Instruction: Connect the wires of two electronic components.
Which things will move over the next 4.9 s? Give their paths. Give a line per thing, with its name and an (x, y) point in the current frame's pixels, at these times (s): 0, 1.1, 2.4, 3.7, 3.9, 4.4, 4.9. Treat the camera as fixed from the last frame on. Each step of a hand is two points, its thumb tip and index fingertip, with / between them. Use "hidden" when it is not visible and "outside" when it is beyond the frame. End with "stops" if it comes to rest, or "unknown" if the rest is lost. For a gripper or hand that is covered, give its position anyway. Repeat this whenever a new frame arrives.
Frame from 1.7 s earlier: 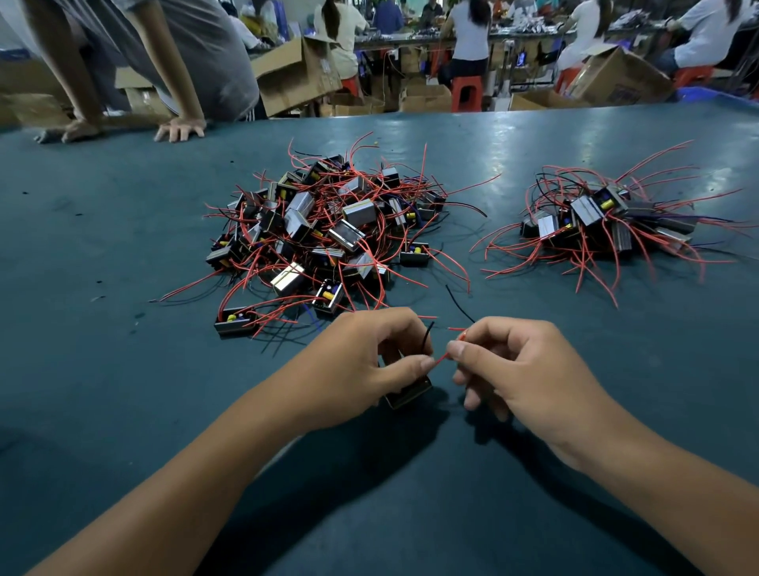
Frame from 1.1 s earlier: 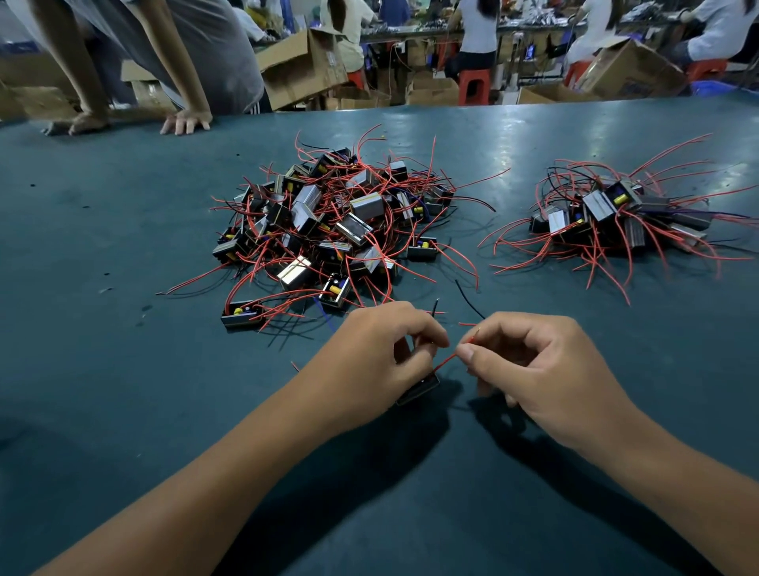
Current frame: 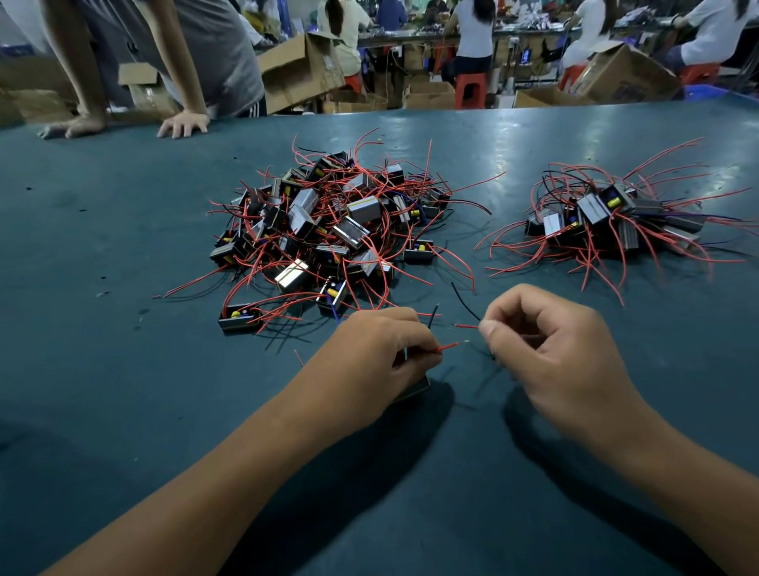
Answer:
black box component with red, black and blue wires: (412, 385) (402, 366) (409, 371) stops
left hand: (436, 355)/(433, 357) (432, 320)/(425, 350) (439, 336)/(431, 354) (438, 332)/(449, 335) (436, 334)/(446, 338) (439, 333)/(443, 344) (447, 334)/(448, 341)
right hand: (483, 324)/(491, 339) (449, 344)/(437, 336) (460, 325)/(459, 333) (459, 325)/(458, 333) (459, 330)/(451, 332) (453, 330)/(447, 330) (447, 327)/(449, 329)

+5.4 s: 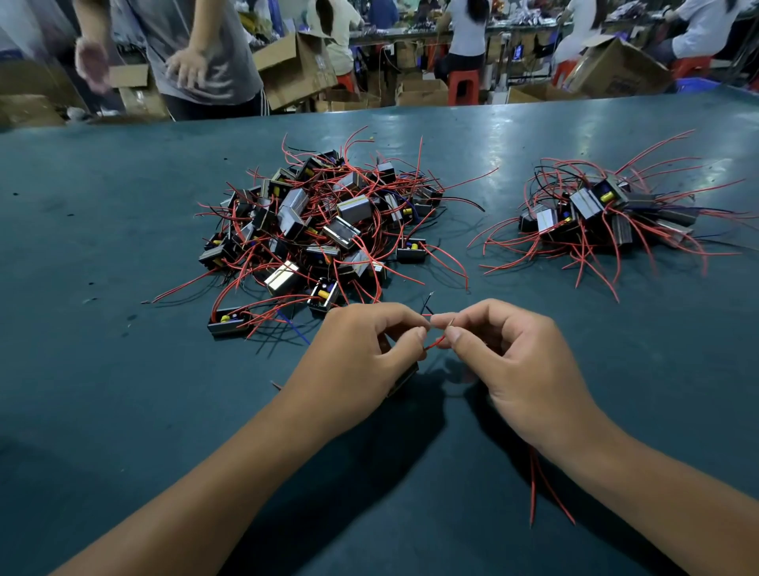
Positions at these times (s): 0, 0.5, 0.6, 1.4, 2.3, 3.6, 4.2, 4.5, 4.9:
black box component with red, black and blue wires: (402, 375) (403, 377) (403, 378) (404, 381) (390, 387) (389, 384) (390, 383) (391, 387) (394, 390)
left hand: (420, 329)/(433, 332) (446, 331)/(432, 339) (447, 330)/(430, 340) (433, 338)/(415, 365) (435, 351)/(421, 349) (409, 335)/(412, 342) (424, 350)/(429, 345) (430, 354)/(429, 350) (430, 355)/(422, 361)
right hand: (447, 330)/(446, 334) (444, 348)/(442, 352) (443, 352)/(437, 350) (439, 360)/(434, 356) (434, 365)/(430, 363) (431, 360)/(435, 362) (438, 364)/(433, 362) (434, 372)/(429, 365) (427, 368)/(427, 368)

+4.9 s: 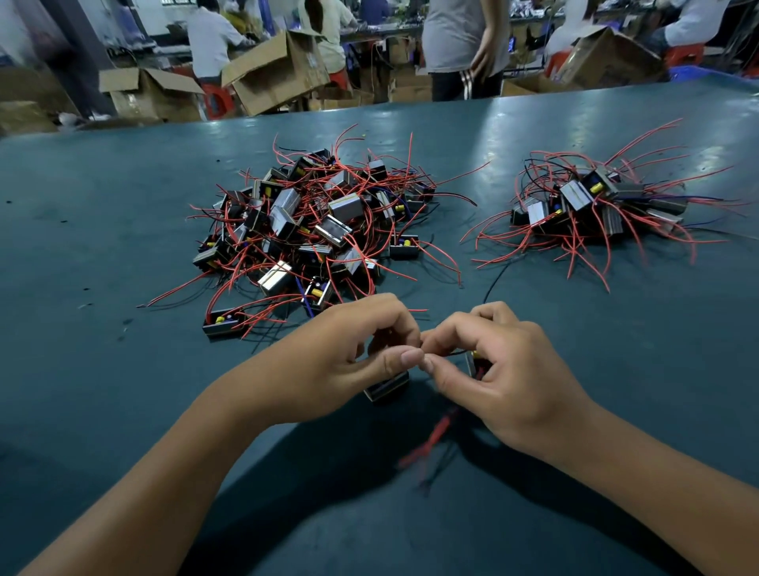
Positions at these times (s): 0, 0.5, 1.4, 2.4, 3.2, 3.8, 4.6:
black box component with red, black and blue wires: (387, 385) (390, 385) (390, 383) (392, 387) (392, 388) (379, 378) (370, 382)
left hand: (422, 350)/(414, 355) (425, 342)/(415, 354) (419, 340)/(415, 348) (418, 332)/(421, 338) (420, 345)/(418, 353) (393, 316)/(397, 323) (402, 329)/(399, 344)
right hand: (419, 363)/(419, 362) (424, 359)/(421, 358) (431, 341)/(434, 347) (434, 338)/(421, 325) (437, 336)/(443, 340) (497, 278)/(504, 251) (453, 317)/(468, 293)

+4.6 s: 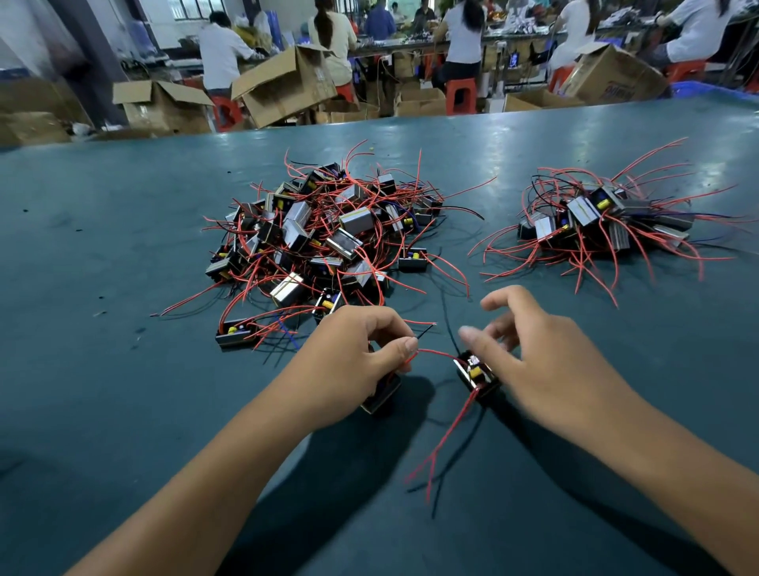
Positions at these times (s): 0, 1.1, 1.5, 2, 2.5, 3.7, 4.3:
black box component with red, black and blue wires: (381, 393) (395, 398) (394, 402) (395, 400) (395, 403) (388, 410) (376, 418)
black box component with yellow part and red wires: (476, 372) (465, 387) (470, 387) (476, 387) (483, 387) hidden hidden
left hand: (412, 341)/(410, 356) (438, 357)/(429, 366) (441, 364)/(430, 368) (430, 340)/(419, 352) (427, 343)/(427, 350) (430, 362)/(433, 366) (426, 364)/(426, 371)
right hand: (463, 329)/(478, 306) (445, 343)/(417, 322) (436, 369)/(422, 355) (445, 342)/(439, 348) (451, 332)/(445, 339) (451, 362)/(458, 372) (446, 366)/(452, 372)

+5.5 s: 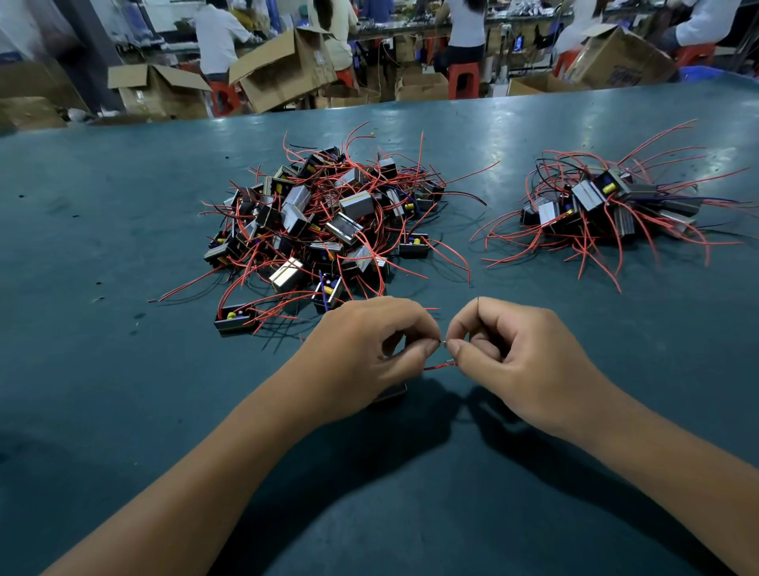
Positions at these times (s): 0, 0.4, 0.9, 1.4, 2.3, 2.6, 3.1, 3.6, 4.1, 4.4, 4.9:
right hand: (448, 346)/(457, 354) (452, 348)/(455, 349) (453, 324)/(448, 326) (453, 324)/(452, 326) (444, 330)/(443, 331) stops

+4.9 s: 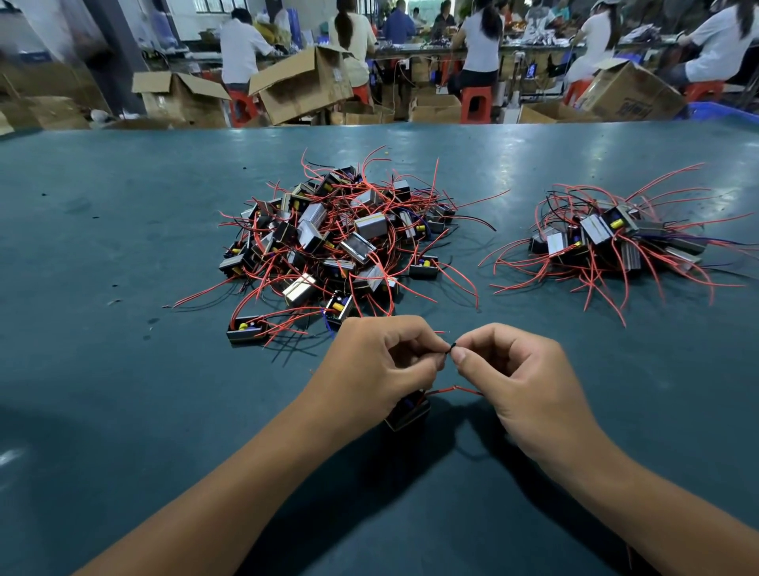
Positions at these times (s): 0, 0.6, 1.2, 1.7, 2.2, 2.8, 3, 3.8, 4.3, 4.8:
left hand: (436, 355)/(444, 355) (445, 359)/(457, 350) (439, 355)/(453, 351) (458, 338)/(456, 337) (446, 350)/(436, 378) (435, 359)/(453, 348) (433, 347)/(452, 338) (452, 352)/(438, 364) (430, 350)/(436, 341) (438, 350)/(437, 351)
right hand: (450, 350)/(451, 358) (451, 345)/(455, 353) (453, 343)/(458, 352) (447, 354)/(455, 365) (453, 372)/(452, 372) (458, 360)/(460, 367) (455, 370)/(455, 374) (449, 374)/(452, 377) (448, 370)/(457, 379) (445, 377)/(454, 384)

